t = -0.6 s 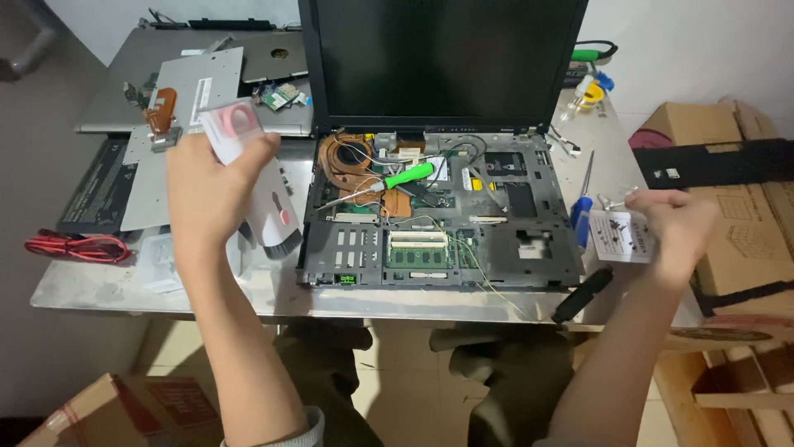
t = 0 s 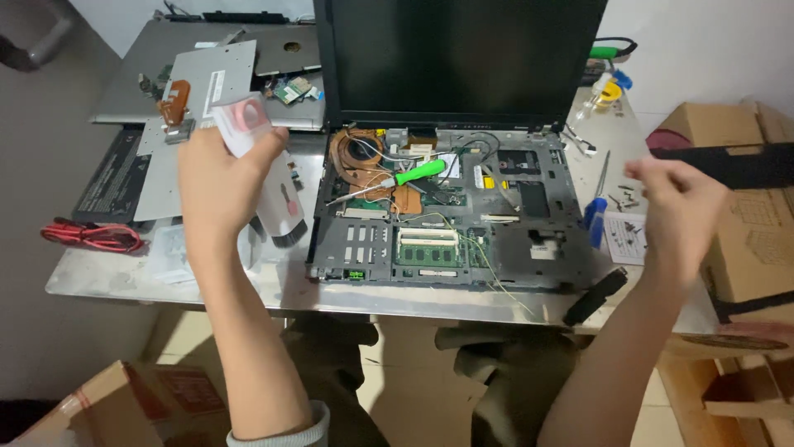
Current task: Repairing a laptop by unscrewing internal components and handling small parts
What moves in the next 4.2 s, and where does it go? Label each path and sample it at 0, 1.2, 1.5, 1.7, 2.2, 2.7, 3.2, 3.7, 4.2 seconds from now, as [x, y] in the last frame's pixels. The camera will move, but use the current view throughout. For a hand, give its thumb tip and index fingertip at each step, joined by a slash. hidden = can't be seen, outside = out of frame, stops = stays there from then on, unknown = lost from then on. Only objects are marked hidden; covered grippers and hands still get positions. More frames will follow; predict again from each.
white and pink cleaning brush: [264, 173] [283, 214] stops
green-handled screwdriver: [393, 181] [364, 123] [291, 118] [300, 129] [267, 120] [285, 121] [289, 114] [328, 113] [362, 116]
black tweezers: [428, 189] [428, 189] [419, 186] [421, 186] [467, 144] [495, 157] [435, 186] [416, 181] [416, 181]
left hand: [279, 134]/[252, 165] [376, 137]/[368, 140] [294, 99]/[286, 142] [305, 112]/[302, 145] [287, 107]/[295, 118] [293, 105]/[313, 117] [300, 100]/[322, 119] [334, 103]/[339, 115] [370, 113]/[366, 114]
right hand: [640, 168]/[626, 169] [436, 173]/[443, 154] [435, 195]/[441, 192] [431, 198]/[439, 194] [505, 134]/[483, 125] [536, 129]/[520, 133] [456, 187]/[444, 190] [420, 155]/[419, 158] [417, 148]/[427, 150]

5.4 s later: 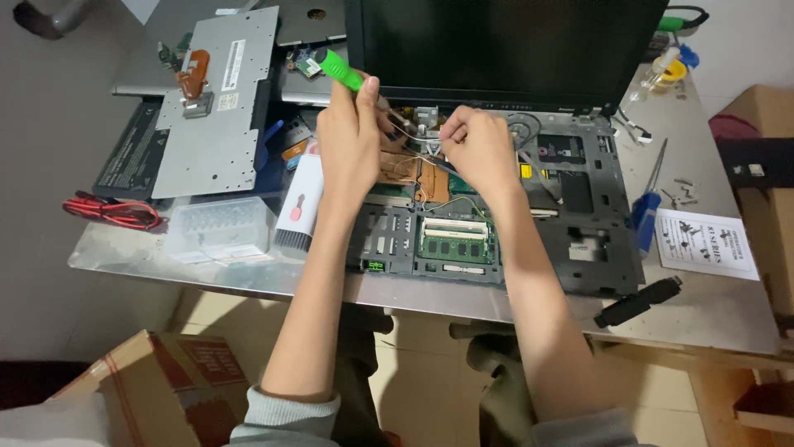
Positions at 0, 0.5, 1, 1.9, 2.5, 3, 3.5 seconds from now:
green-handled screwdriver: [367, 93] [381, 97] [384, 96] [442, 69] [451, 74] [442, 85] [450, 79]
left hand: [372, 80]/[375, 90] [382, 86]/[384, 92] [386, 83]/[390, 93] [453, 74]/[449, 53] [458, 82]/[466, 56] [460, 76]/[430, 68] [456, 86]/[451, 76]
right hand: [453, 141]/[441, 140] [459, 140]/[436, 142] [459, 140]/[433, 142] [459, 18]/[463, 18] [441, 23]/[452, 16] [431, 29]/[428, 11] [454, 22]/[453, 14]

